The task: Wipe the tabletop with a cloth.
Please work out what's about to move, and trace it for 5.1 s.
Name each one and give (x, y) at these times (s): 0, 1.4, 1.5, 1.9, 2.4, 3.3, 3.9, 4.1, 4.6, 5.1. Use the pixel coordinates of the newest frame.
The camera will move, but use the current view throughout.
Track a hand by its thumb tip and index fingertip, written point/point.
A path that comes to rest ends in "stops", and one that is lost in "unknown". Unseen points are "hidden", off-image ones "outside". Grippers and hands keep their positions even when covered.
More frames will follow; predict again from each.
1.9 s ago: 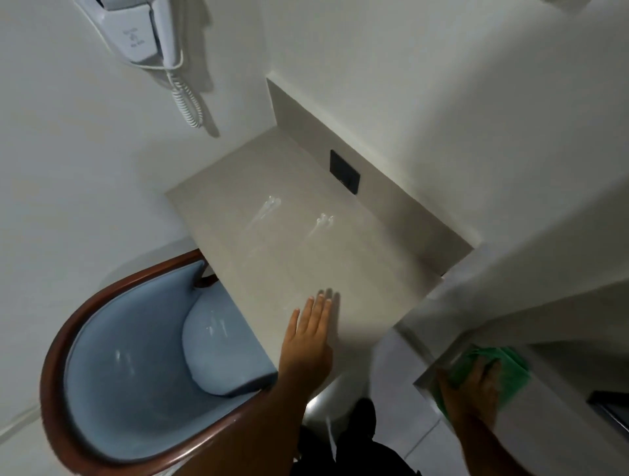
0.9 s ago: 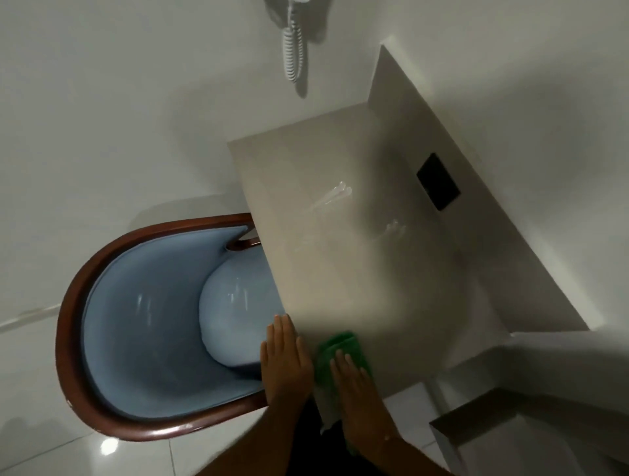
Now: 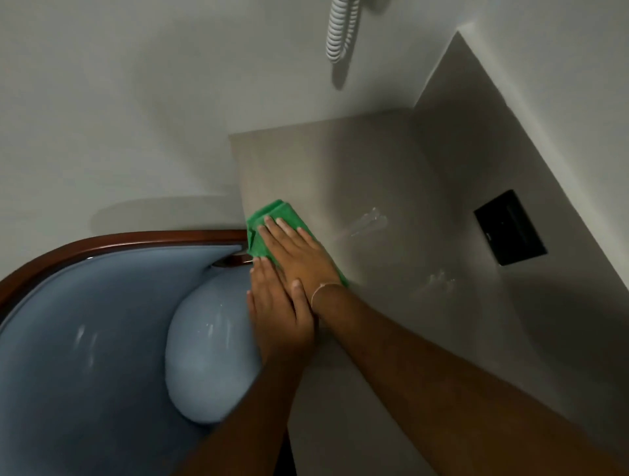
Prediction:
green cleaning cloth: (287, 238) (273, 155) (267, 163) (368, 134) (356, 172) (349, 348) (468, 266) (460, 258) (432, 182) (332, 210)
left hand: (291, 283)/(262, 262) (287, 240)/(269, 219) (290, 238)/(270, 218) (287, 240)/(268, 215) (286, 240)/(266, 215) (292, 258)/(274, 233) (311, 345)/(295, 314) (306, 344)/(291, 310) stops
right hand: (270, 260)/(266, 227) (253, 169)/(260, 139) (246, 179)/(248, 148) (360, 143)/(368, 121) (337, 183)/(346, 157) (333, 377)/(336, 336) (452, 268)/(474, 248) (445, 261)/(467, 242) (417, 187)/(434, 165) (318, 226)/(317, 198)

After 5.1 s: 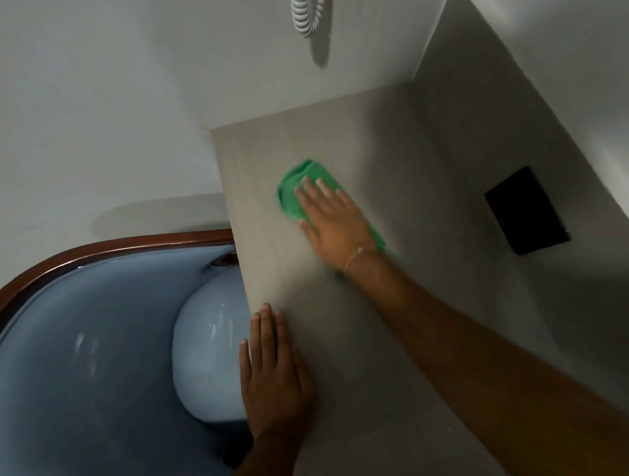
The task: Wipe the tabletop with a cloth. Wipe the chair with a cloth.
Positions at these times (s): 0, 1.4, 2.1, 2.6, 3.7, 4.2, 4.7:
green cleaning cloth: (319, 204) outside (544, 408) (236, 459) (102, 435) (87, 407) (72, 379)
left hand: (293, 352)/(274, 315) (286, 360)/(270, 326) outside/(258, 463) outside outside stops
right hand: (304, 223)/(303, 192) outside/(347, 469) (527, 435)/(534, 396) (236, 440)/(242, 402) (81, 448)/(111, 413) unknown

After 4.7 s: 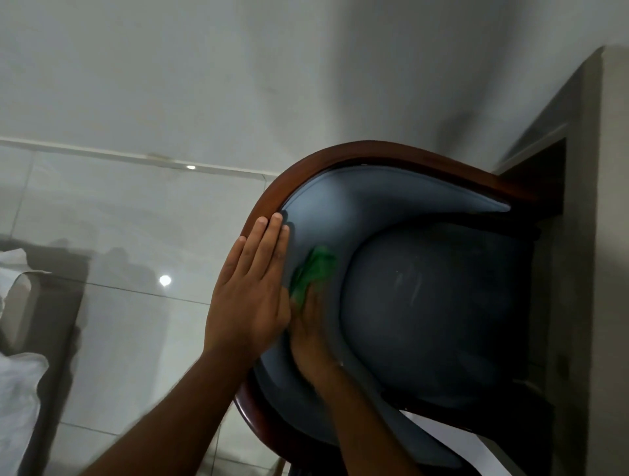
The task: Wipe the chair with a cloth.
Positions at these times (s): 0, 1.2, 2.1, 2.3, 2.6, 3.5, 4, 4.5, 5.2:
green cleaning cloth: (313, 275) (273, 353) (394, 316) (375, 308) (425, 247) (461, 252) (401, 291) (438, 317) (376, 314)
left hand: (279, 283)/(280, 227) (278, 282)/(280, 227) (352, 351)/(342, 311) (354, 345)/(344, 311) (355, 344)/(345, 310) (354, 341)/(344, 309) (356, 342)/(344, 309) (355, 337)/(345, 302) (354, 331)/(347, 296)
right hand: (291, 295)/(309, 275) (263, 367)/(260, 327) (390, 340)/(396, 315) (374, 331)/(368, 306) (416, 259)/(422, 242) (450, 262)/(462, 245) (393, 310)/(395, 286) (427, 336)/(435, 311) (354, 339)/(350, 314)

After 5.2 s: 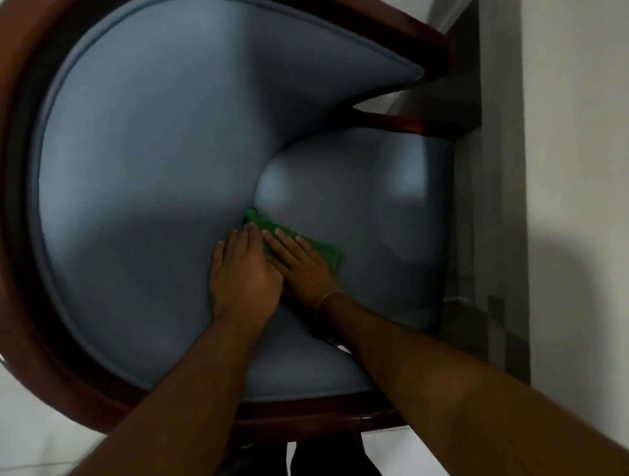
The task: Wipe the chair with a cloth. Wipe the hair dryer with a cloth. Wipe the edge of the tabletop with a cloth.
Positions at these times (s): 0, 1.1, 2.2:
green cleaning cloth: (293, 243) hidden outside

